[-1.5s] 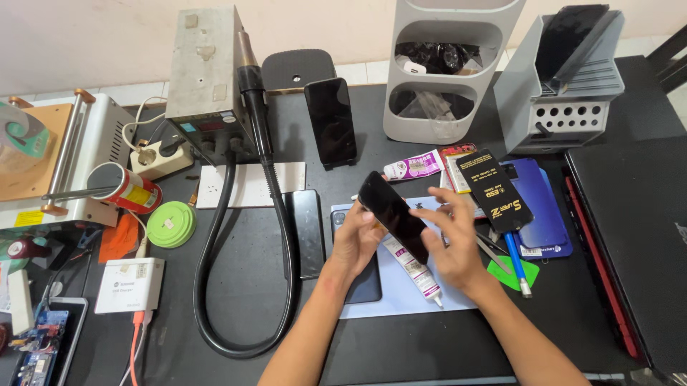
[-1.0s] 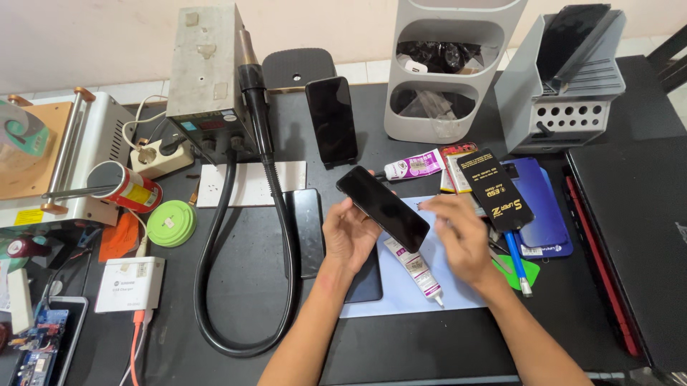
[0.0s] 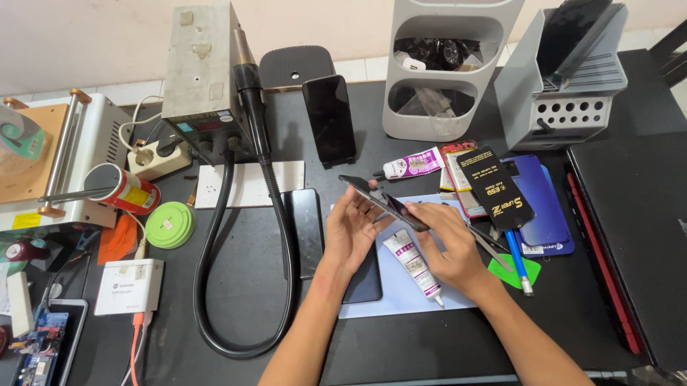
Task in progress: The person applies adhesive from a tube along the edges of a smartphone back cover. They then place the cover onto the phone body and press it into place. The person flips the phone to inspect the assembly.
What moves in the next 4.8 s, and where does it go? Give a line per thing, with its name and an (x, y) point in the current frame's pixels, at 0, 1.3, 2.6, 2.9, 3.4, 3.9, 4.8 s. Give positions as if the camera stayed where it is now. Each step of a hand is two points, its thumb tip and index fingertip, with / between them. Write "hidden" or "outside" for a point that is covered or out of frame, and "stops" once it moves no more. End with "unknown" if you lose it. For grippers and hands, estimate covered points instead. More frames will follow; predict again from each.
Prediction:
black smartphone screen assembly with orange flex cable: (384, 203) (404, 186) (405, 183) (396, 187) (395, 186) (400, 187) (421, 175)
left hand: (348, 187)/(376, 185) (380, 201)/(371, 187) (379, 198)/(382, 186) (388, 203)/(395, 196) (387, 204)/(393, 199) (389, 205)/(397, 200) (389, 207)/(392, 206)
right hand: (416, 228)/(412, 206) (441, 210)/(428, 191) (435, 210)/(428, 191) (429, 217)/(419, 199) (431, 214)/(417, 199) (423, 225)/(414, 209) (435, 211)/(422, 193)

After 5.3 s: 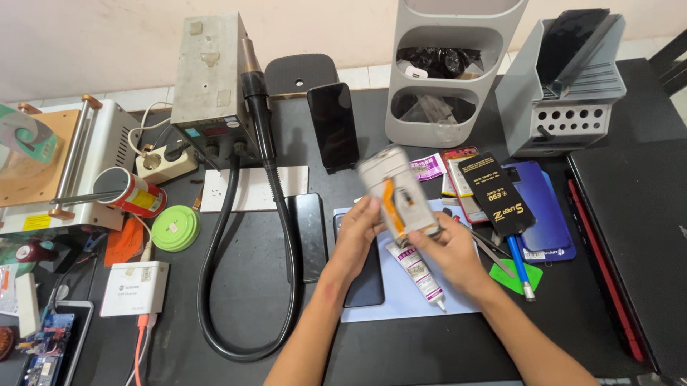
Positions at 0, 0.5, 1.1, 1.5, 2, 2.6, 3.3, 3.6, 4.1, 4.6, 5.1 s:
black smartphone screen assembly with orange flex cable: (397, 196) (376, 198) (388, 206) (395, 209) (410, 201) (402, 197) (411, 204) (394, 201) (421, 218) (408, 212) (402, 221)
left hand: (375, 200)/(391, 197) (371, 202)/(380, 196) (390, 212)/(395, 208) (394, 217)/(398, 207) (394, 219)/(399, 203) (390, 215)/(394, 203) (408, 226)/(398, 197) (393, 215)/(389, 199) (413, 227)/(412, 205) (400, 220)/(401, 201) (385, 218)/(379, 189)
right hand: (414, 236)/(412, 220) (448, 213)/(437, 208) (424, 230)/(420, 216) (422, 230)/(425, 227) (438, 220)/(439, 218) (428, 227)/(420, 216) (423, 231)/(428, 218) (399, 250)/(407, 225) (436, 219)/(436, 204) (421, 233)/(420, 226) (421, 242)/(423, 237)

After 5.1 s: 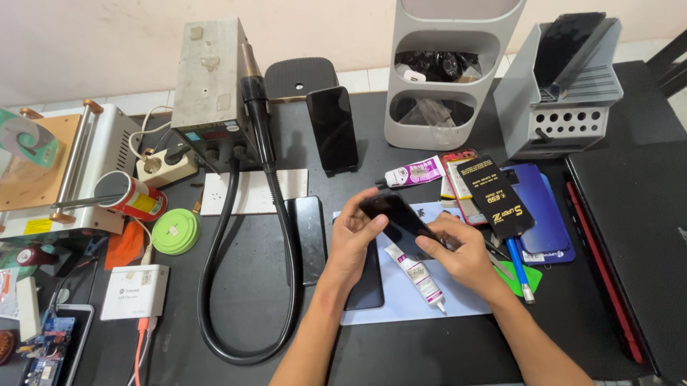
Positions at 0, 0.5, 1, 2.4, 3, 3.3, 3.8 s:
black smartphone screen assembly with orange flex cable: (401, 223) (402, 222) (398, 216) (369, 200) (349, 204) (357, 200) (358, 200)
white and purple adhesive tube: (416, 276) (416, 276) (416, 276) (416, 276) (416, 276) (416, 276) (456, 213)
left hand: (385, 220)/(378, 192) (378, 210)/(380, 196) (370, 205)/(373, 196) (372, 206)/(369, 187) (347, 206)/(346, 183) (352, 204)/(356, 184) (352, 205)/(354, 186)
right hand: (421, 244)/(423, 239) (422, 240)/(423, 239) (426, 231)/(425, 218) (457, 223)/(455, 219) (453, 227)/(454, 223) (415, 262)/(425, 247) (444, 228)/(453, 199)

